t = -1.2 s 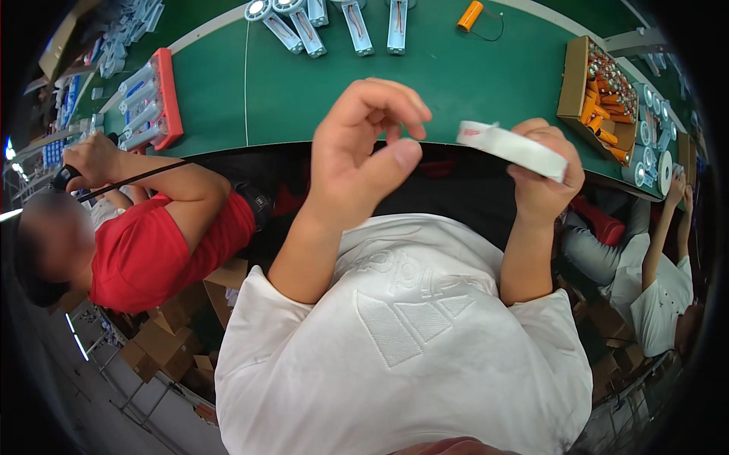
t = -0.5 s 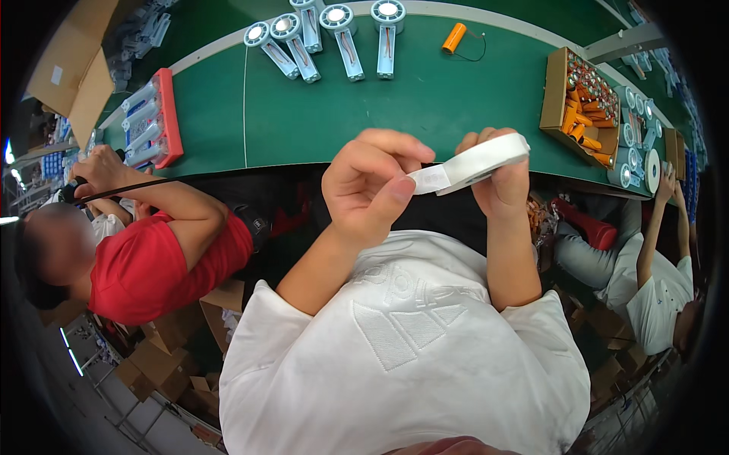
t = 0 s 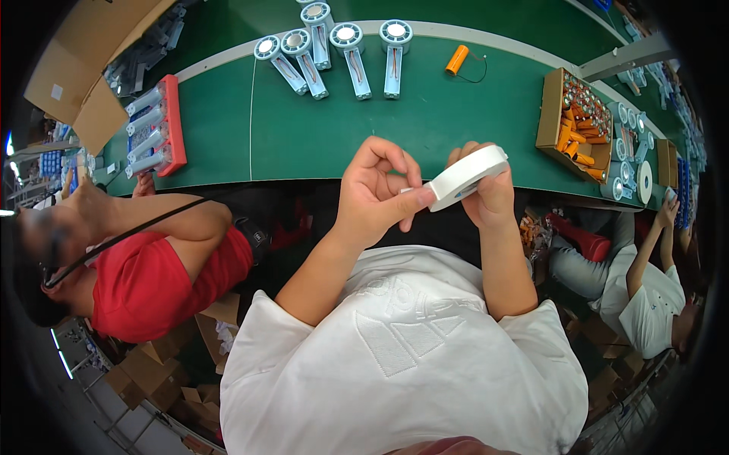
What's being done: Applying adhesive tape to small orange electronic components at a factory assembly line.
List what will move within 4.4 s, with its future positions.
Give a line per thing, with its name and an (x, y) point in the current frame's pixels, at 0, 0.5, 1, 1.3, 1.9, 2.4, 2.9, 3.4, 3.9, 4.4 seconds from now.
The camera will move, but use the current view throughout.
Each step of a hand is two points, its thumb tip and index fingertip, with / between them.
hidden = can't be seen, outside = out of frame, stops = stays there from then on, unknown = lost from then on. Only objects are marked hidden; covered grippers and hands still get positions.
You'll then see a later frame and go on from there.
white tape roll: (468, 177) (423, 180) (385, 137) (389, 142) (389, 142) (383, 140) (393, 162) (390, 152) (377, 134) (311, 143)
orange cylindrical battery with wire: (457, 59) (457, 59) (463, 60) (460, 58) (468, 60) (468, 62) (435, 152) (427, 131) (406, 104) (482, 84)
left hand: (414, 196)/(398, 167) (413, 228)/(417, 197) (398, 163)/(383, 149) (403, 166)/(387, 156) (405, 166)/(388, 155) (398, 167)/(380, 148) (400, 189)/(385, 170) (408, 186)/(390, 160) (394, 154)/(388, 141) (333, 159)/(312, 149)
right hand: (486, 177)/(472, 151) (453, 134)/(438, 99) (476, 36)/(483, 34) (470, 28)/(470, 29) (466, 51)/(474, 41) (463, 64)/(462, 48) (440, 165)/(428, 122) (427, 145)/(422, 107) (398, 120)/(424, 92) (488, 90)/(495, 74)

